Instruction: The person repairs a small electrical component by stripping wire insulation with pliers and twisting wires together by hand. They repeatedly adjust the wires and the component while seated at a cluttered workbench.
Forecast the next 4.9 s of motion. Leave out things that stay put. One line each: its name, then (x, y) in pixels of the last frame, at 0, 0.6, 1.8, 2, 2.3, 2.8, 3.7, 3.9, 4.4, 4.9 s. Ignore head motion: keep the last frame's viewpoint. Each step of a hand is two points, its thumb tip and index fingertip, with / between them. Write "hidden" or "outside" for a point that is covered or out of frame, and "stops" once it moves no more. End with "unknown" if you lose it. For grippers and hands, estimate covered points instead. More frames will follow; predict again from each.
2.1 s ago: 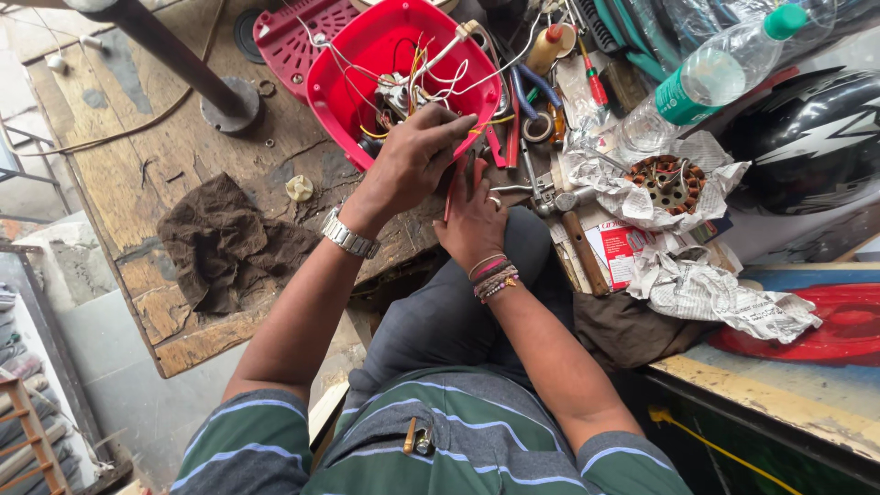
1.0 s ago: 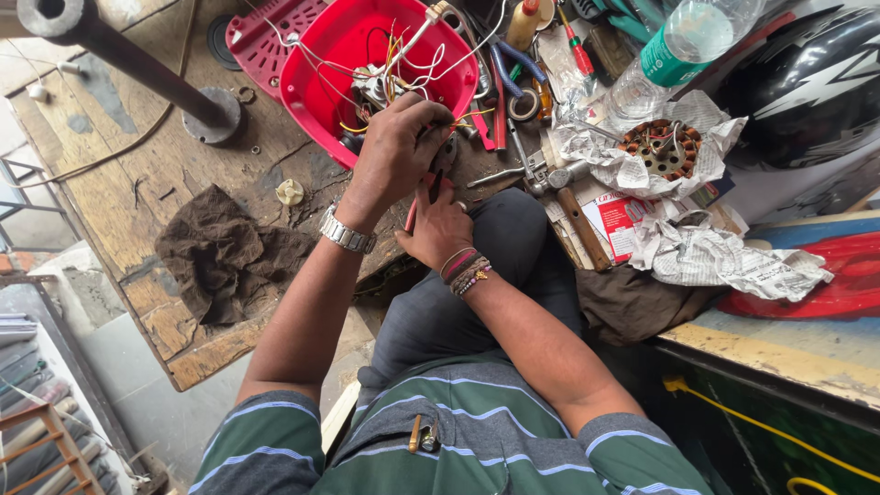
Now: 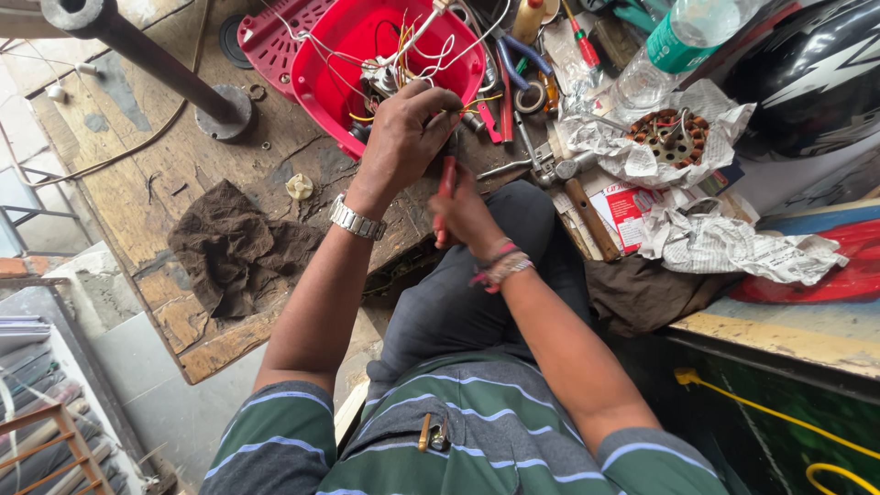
red-handled pliers: (447, 186) (477, 208) (502, 158) (501, 157) (501, 162) (481, 157) (465, 194) (466, 190) (485, 149) (471, 142)
left hand: (457, 115)/(454, 106) (460, 120)/(456, 110) (451, 120)/(450, 105) (438, 112)/(445, 90) (443, 108)/(443, 95) (445, 114)/(442, 100) (447, 112)/(441, 99) (445, 110)/(440, 99) (444, 112)/(438, 100) (442, 118)/(443, 104)
right hand: (432, 203)/(448, 166) (454, 248)/(456, 222) (500, 176)/(479, 165) (498, 172)/(486, 148) (488, 191)/(481, 170) (465, 204)/(468, 165) (467, 212)/(446, 193) (468, 234)/(452, 195) (478, 201)/(485, 157) (477, 196)/(479, 146)

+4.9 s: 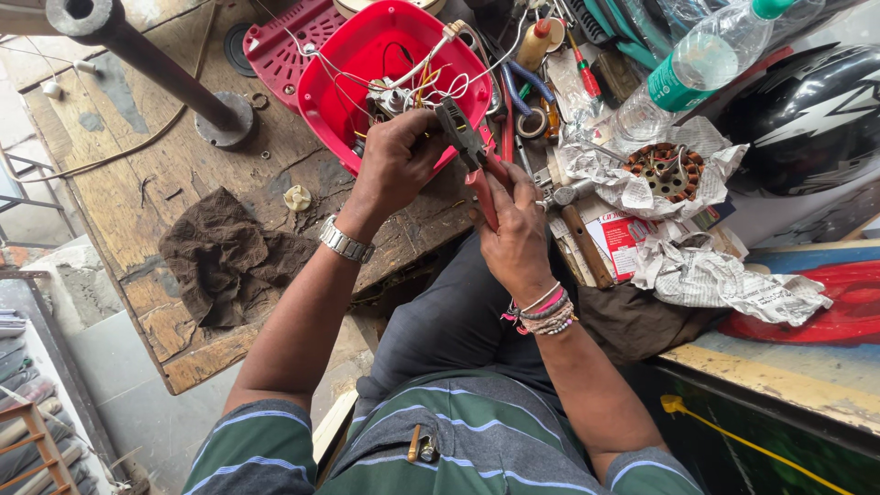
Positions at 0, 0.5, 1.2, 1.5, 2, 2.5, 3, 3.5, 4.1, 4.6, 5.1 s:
red-handled pliers: (473, 162) (474, 156) (503, 173) (481, 174) (475, 173) (502, 179) (484, 167) (481, 166) (475, 166) (471, 149) (469, 155)
left hand: (446, 139)/(447, 125) (445, 137)/(441, 132) (442, 127)/(437, 114) (441, 135)/(438, 124) (445, 137)/(434, 125) (444, 124)/(443, 113) (422, 109)/(429, 107) (422, 112)/(425, 107) (440, 133)/(448, 122) stops
right hand: (476, 215)/(481, 167) (485, 196)/(487, 161) (478, 211)/(484, 188) (466, 220)/(478, 181) (466, 216)/(469, 200) (472, 216)/(480, 186) (469, 217)/(483, 176) (470, 218)/(485, 176) (472, 222)/(483, 175) (469, 202)/(485, 158) (469, 199)/(485, 172)

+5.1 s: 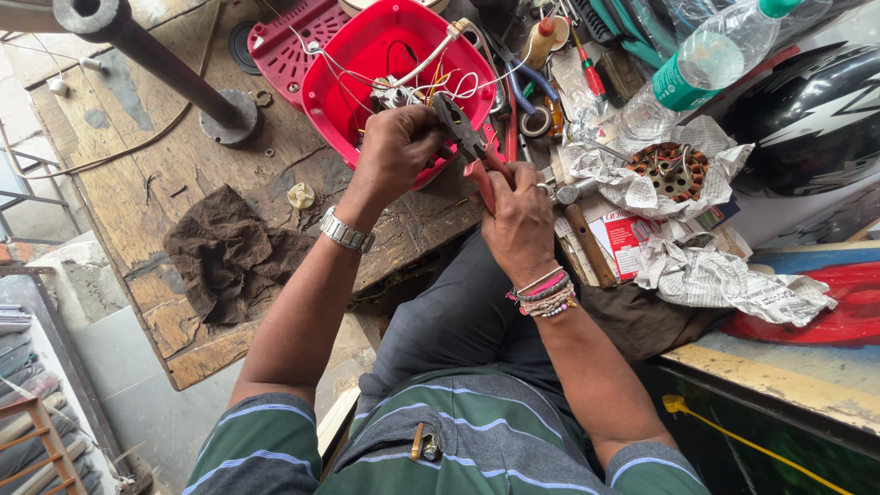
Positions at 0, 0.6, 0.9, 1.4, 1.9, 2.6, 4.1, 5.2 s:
red-handled pliers: (474, 151) (475, 147) (475, 150) (478, 143) (474, 142) (480, 139) (488, 176) (475, 153)
right hand: (474, 196)/(491, 169) (484, 191)/(491, 157) (469, 195)/(474, 194) (490, 195)/(492, 152) (490, 188)/(491, 151) (496, 180)/(496, 146) (490, 196)/(456, 183) (481, 204)/(495, 178)

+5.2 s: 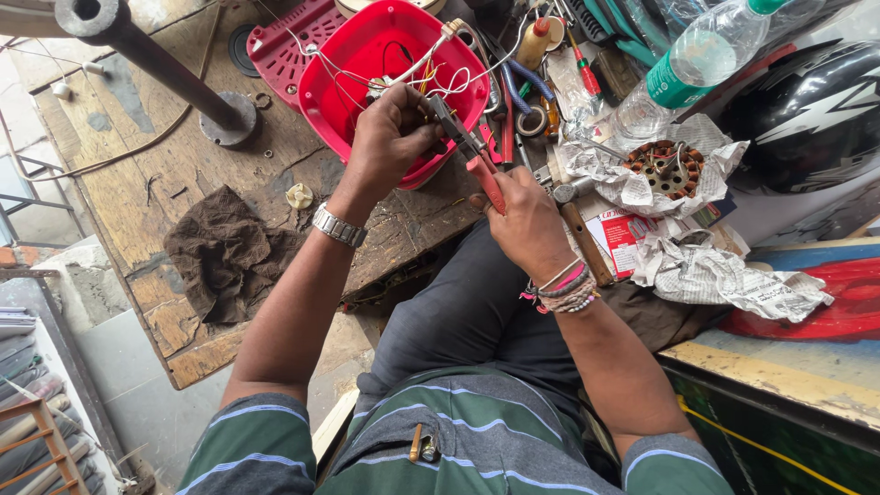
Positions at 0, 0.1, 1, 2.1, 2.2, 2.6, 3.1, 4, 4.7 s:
red-handled pliers: (472, 154) (471, 153) (467, 150) (479, 154) (503, 172) (490, 195) (480, 158) (504, 185) (458, 148)
right hand: (479, 205)/(492, 179) (476, 203)/(491, 176) (469, 201)/(478, 174) (473, 207)/(484, 174) (484, 204)/(480, 179) (499, 219)/(469, 202) (470, 211)/(481, 175) (506, 213)/(482, 190) (467, 206)/(478, 169)

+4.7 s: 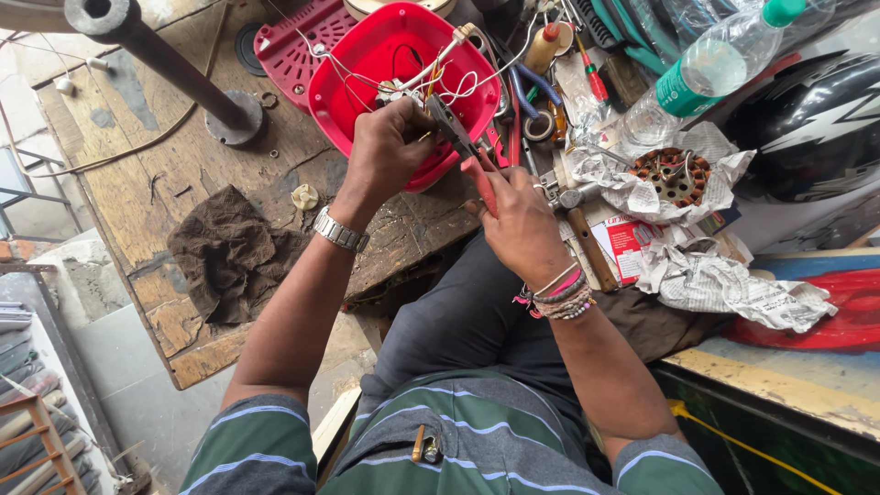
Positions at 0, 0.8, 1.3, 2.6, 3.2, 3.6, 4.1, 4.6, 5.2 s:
red-handled pliers: (467, 153) (466, 154) (470, 167) (461, 198) stops
right hand: (474, 210)/(487, 174) (469, 209)/(482, 178) (485, 198)/(471, 201) (455, 139)/(456, 111) (463, 130)/(460, 119) (462, 131)/(452, 116) (459, 128)/(453, 118) (456, 119)/(459, 103) (454, 113)/(460, 134)

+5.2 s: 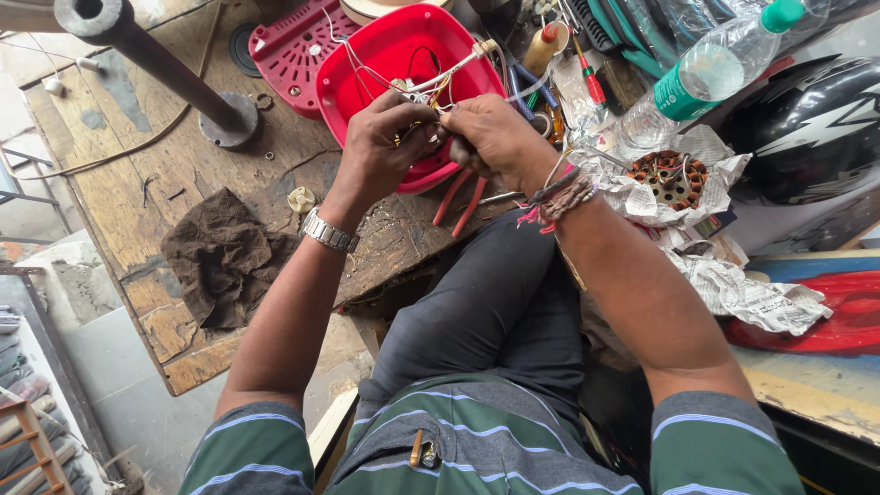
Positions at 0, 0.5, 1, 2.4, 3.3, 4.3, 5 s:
right hand: (451, 112)/(458, 133) (446, 122)/(455, 124) (449, 122)/(451, 108) (440, 117)/(460, 124) (465, 116)/(469, 108) (515, 69)/(516, 60) (439, 140)/(443, 145)

